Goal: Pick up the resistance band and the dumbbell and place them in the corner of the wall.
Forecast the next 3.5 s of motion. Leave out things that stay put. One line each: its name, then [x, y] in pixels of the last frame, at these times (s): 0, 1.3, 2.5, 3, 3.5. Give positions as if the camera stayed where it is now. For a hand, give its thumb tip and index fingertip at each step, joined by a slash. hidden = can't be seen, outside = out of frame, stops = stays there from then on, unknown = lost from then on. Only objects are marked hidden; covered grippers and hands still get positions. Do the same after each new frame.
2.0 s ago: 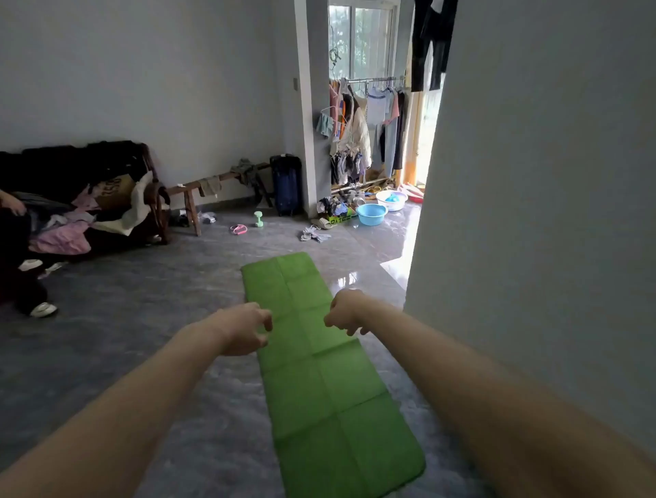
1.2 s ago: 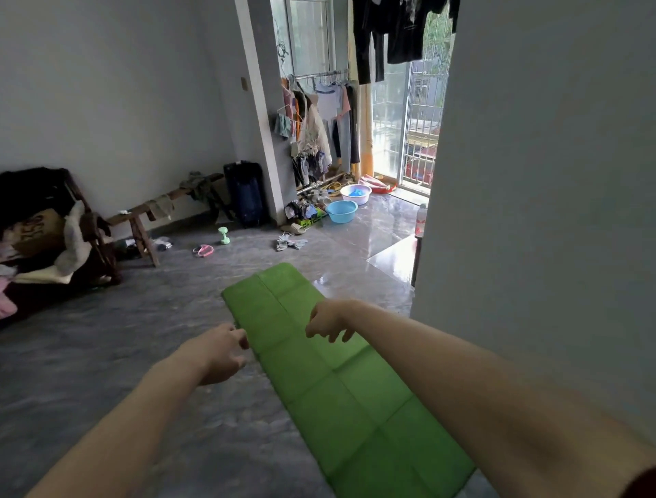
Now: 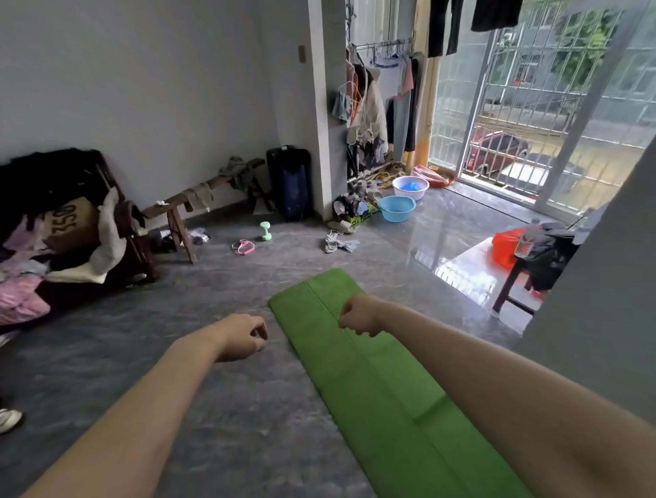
left hand: [263, 342]/[266, 338] [185, 203]/[184, 208] [196, 158]/[197, 163] [214, 158]/[214, 162] [223, 186]/[223, 187]
right hand: [341, 322]/[346, 325] [254, 193]/[256, 197] [231, 159]/[232, 160] [247, 162]/[250, 162] [254, 183]/[257, 182]

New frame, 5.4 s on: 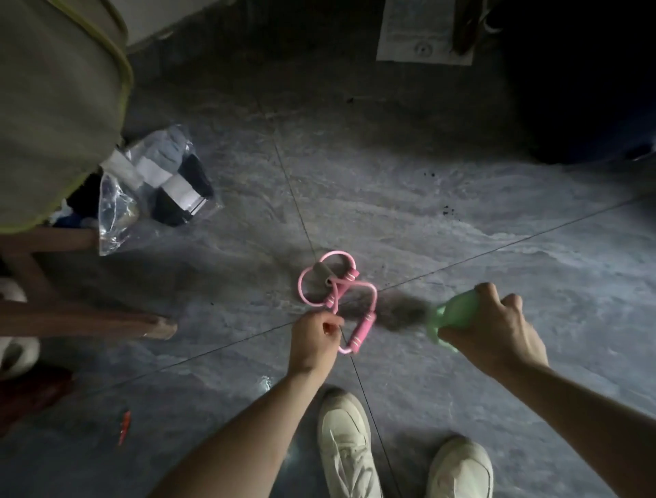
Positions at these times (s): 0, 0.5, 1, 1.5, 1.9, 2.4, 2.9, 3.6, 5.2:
pink resistance band: [339, 298] outside hidden hidden hidden hidden hidden hidden hidden
light green dumbbell: [456, 316] outside hidden hidden hidden hidden hidden hidden hidden

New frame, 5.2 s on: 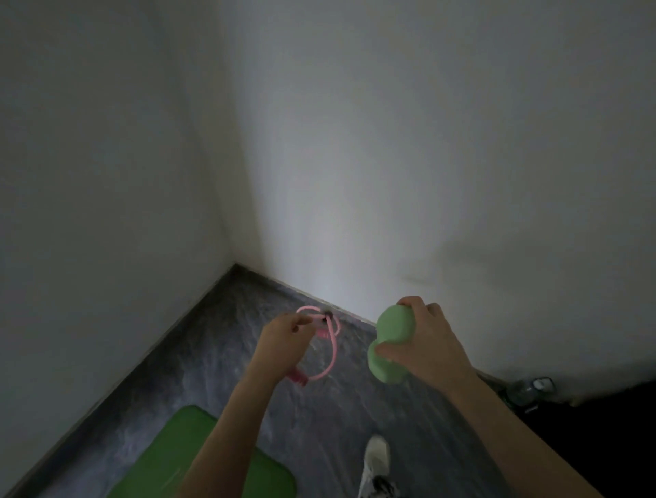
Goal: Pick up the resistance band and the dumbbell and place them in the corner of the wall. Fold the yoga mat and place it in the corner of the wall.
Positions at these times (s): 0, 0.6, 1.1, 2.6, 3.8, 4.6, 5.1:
pink resistance band: [319, 344] [315, 290] [289, 275] [305, 311] [305, 311] hidden hidden
light green dumbbell: [392, 342] [346, 260] [330, 293] [345, 324] [326, 253] hidden hidden
left hand: [309, 326]/[315, 321] [311, 277]/[309, 283] [300, 275]/[299, 275] [301, 325]/[299, 325] [257, 243]/[254, 249] unknown
right hand: [379, 347]/[398, 307] [341, 263]/[347, 245] [326, 281]/[338, 281] [337, 321]/[351, 315] [286, 242]/[286, 244] outside unknown

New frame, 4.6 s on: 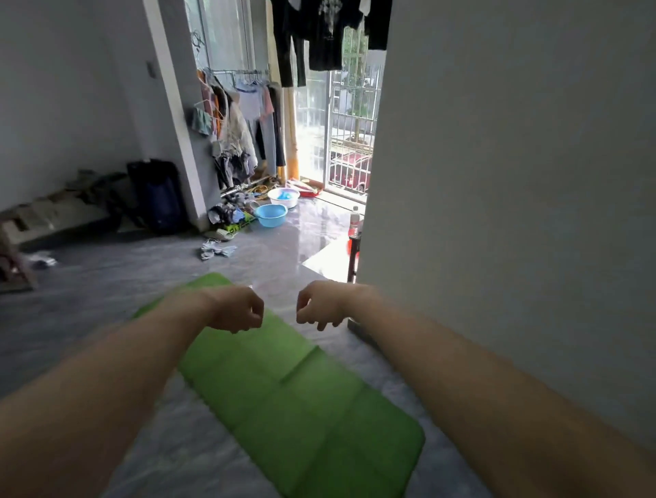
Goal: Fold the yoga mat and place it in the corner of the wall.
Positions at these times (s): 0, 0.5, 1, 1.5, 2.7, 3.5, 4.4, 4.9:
left hand: [253, 322]/[255, 329] [39, 311]/[38, 317] [5, 219]/[5, 222] outside [87, 209]/[85, 210] [143, 290]/[144, 289] [158, 301]/[159, 296] [153, 305]/[155, 299]
right hand: [298, 317]/[302, 316] [159, 285]/[168, 288] [117, 216]/[122, 222] [73, 215]/[74, 220] [129, 212]/[126, 212] [158, 304]/[164, 305] [170, 318]/[177, 320] [167, 324]/[177, 325]

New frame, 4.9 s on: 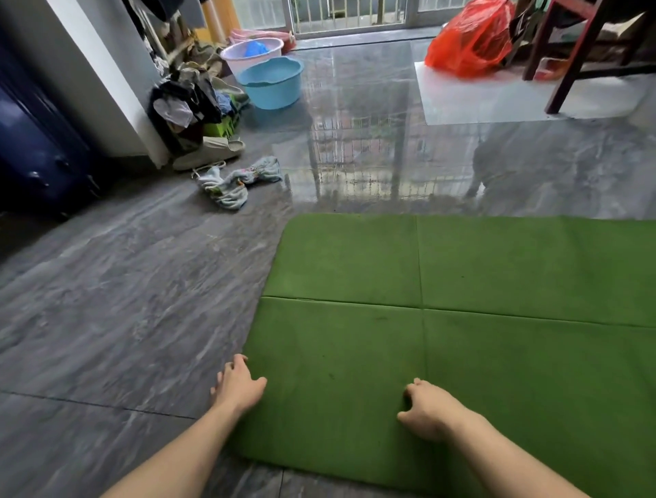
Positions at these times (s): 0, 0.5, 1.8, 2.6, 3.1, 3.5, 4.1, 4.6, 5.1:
green yoga mat: [472, 334] [480, 339] [584, 336] [618, 351] [622, 353] [635, 349] [494, 345] [497, 359] [626, 362]
left hand: [261, 379]/[242, 361] [247, 346]/[241, 331] [408, 346]/[408, 342] [450, 391]/[447, 382] [463, 364]/[451, 366] [456, 349]/[455, 348] [292, 332]/[295, 330] [375, 305]/[369, 311] [460, 348]/[442, 338]
right hand: [397, 410]/[405, 386] [390, 404]/[406, 389] outside [507, 422]/[488, 377] [504, 380]/[491, 350] [451, 331]/[465, 348] [279, 327]/[308, 340] [354, 293]/[363, 299] outside

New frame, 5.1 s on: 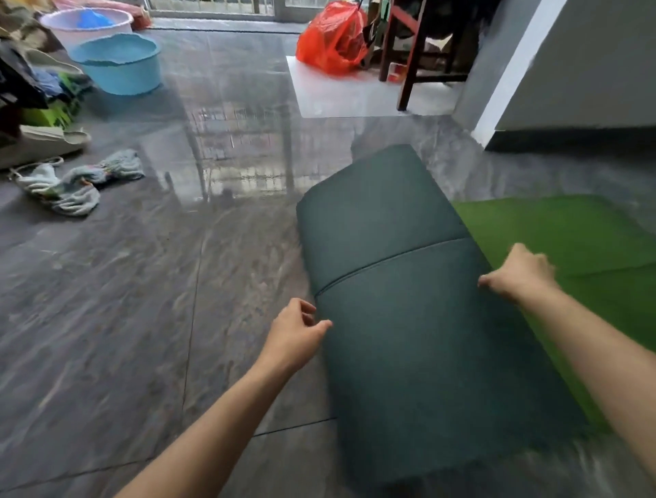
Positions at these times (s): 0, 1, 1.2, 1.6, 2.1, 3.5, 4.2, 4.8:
green yoga mat: [461, 303] [477, 306] [462, 297] [286, 325] [326, 336] [401, 312] [291, 331] [419, 293]
left hand: [330, 319]/[316, 313] [361, 338]/[343, 334] [349, 309]/[332, 305] [91, 337]/[89, 332] [235, 233]/[236, 259] [299, 355]/[285, 354] [200, 303]/[177, 290] [503, 345]/[480, 332]
right hand: [480, 283]/[507, 272] [392, 336]/[408, 323] [367, 314]/[386, 309] [129, 355]/[168, 340] [262, 201]/[255, 249] [362, 351]/[389, 327] [184, 229]/[244, 221] [461, 283]/[489, 241]

